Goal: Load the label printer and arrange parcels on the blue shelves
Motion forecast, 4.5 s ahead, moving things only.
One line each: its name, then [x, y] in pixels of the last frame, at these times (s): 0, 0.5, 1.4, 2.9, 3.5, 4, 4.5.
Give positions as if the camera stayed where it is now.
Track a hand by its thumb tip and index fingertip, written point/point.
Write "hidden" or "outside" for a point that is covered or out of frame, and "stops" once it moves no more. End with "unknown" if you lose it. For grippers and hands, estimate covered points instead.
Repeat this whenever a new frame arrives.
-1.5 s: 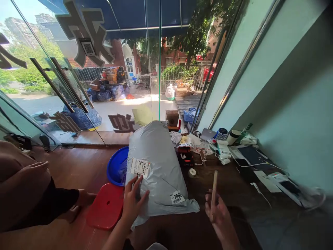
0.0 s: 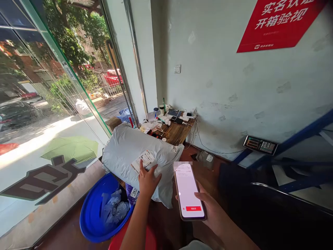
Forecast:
smartphone: [188, 191] [187, 191] [185, 191] [189, 212] [191, 218] [187, 219] [189, 222]
right hand: [193, 189]/[186, 176] [191, 192]/[183, 176] [194, 213]/[182, 177] [188, 178]/[181, 193] [185, 185]/[182, 194] [187, 196]/[186, 196] [186, 186]/[180, 197]

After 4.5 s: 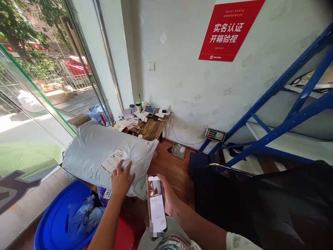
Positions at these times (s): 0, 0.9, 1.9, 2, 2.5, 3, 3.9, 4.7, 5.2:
smartphone: [157, 205] [152, 201] [154, 189] [155, 189] [154, 191] [154, 195] [153, 190] [158, 184] [157, 178]
left hand: [132, 172]/[130, 162] [131, 173]/[130, 162] [131, 172]/[130, 162] [131, 172]/[130, 162] [131, 173]/[130, 162] [131, 172]/[130, 162] [127, 188]/[124, 177] [126, 189]/[125, 176] [126, 186]/[123, 176]
right hand: [155, 175]/[151, 186] [153, 210]/[147, 181] [156, 197]/[155, 169] [157, 197]/[154, 169] [156, 198]/[154, 172] [156, 176]/[152, 179] [157, 197]/[152, 177] [167, 169]/[149, 175] [162, 168]/[148, 170]

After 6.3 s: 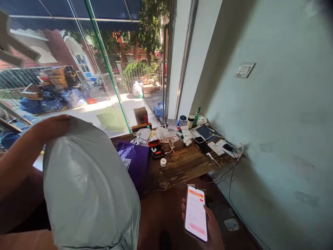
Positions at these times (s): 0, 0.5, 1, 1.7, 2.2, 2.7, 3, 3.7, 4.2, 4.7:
smartphone: [196, 213] [175, 212] [166, 196] [186, 160] [201, 151] [197, 157] [189, 161] stops
white label roll: [163, 162] [163, 162] [163, 162] [163, 162] [163, 162] [163, 162] [163, 162] [165, 162] [171, 157] [174, 148]
right hand: [201, 205]/[191, 200] [180, 202]/[168, 205] [177, 180]/[158, 190] [189, 153]/[174, 160] [197, 146]/[185, 157] [196, 150]/[185, 161] [187, 157]/[185, 162] [164, 165]/[164, 163] [171, 155]/[172, 158] [173, 150]/[174, 149]

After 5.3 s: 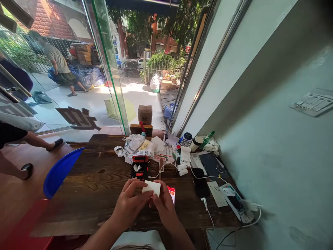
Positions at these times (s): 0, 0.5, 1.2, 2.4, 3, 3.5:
white label roll: [152, 188] [163, 200] [175, 211] outside outside hidden
left hand: [147, 195]/[153, 192] [155, 202]/[159, 201] [162, 203]/[164, 203] [181, 227]/[184, 223] [171, 235]/[174, 235] [104, 226]/[105, 227]
right hand: [154, 192]/[153, 183] [163, 198]/[160, 187] [168, 204]/[167, 189] [188, 220]/[178, 203] [180, 217]/[172, 211] unknown

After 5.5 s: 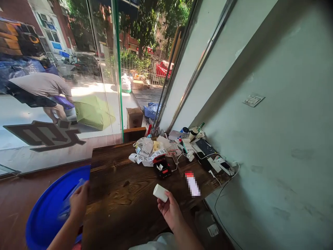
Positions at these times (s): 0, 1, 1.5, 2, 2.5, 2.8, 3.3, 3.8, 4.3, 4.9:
white label roll: [161, 193] [176, 170] [178, 177] [182, 171] [180, 170] [178, 173] [177, 174] [166, 166] [161, 168] [162, 167]
left hand: [94, 178]/[95, 185] [178, 170]/[170, 167] [178, 184]/[177, 178] [158, 166]/[157, 166] [157, 165]/[155, 168] [163, 166]/[155, 167] [164, 167]/[165, 166] [157, 168]/[157, 167] [156, 167]/[156, 168] [159, 169]/[161, 166]
right hand: [164, 190]/[164, 192] [181, 171]/[176, 167] [178, 169]/[174, 173] [181, 167]/[180, 168] [178, 166]/[177, 168] [177, 169]/[175, 171] [175, 170]/[175, 172] [167, 169]/[164, 163] [161, 169]/[159, 166] [166, 170]/[163, 172]

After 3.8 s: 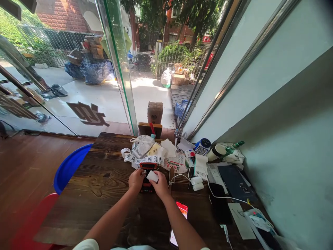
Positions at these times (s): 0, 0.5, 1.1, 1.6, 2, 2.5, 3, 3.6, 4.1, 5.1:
left hand: [143, 173]/[144, 172] [144, 172]/[144, 173] [145, 175]/[150, 173] [146, 177]/[150, 173] [145, 178]/[150, 174] [143, 172]/[146, 163] [139, 184]/[146, 180] [138, 184]/[144, 180] [141, 176]/[144, 175] [144, 176]/[146, 172]
right hand: [151, 180]/[152, 172] [146, 177]/[147, 172] [150, 182]/[146, 181] [152, 184]/[146, 183] [150, 182]/[148, 184] [150, 181]/[149, 183] [153, 184]/[151, 181] [153, 185]/[152, 178] [153, 180]/[151, 180] [154, 181]/[152, 181]

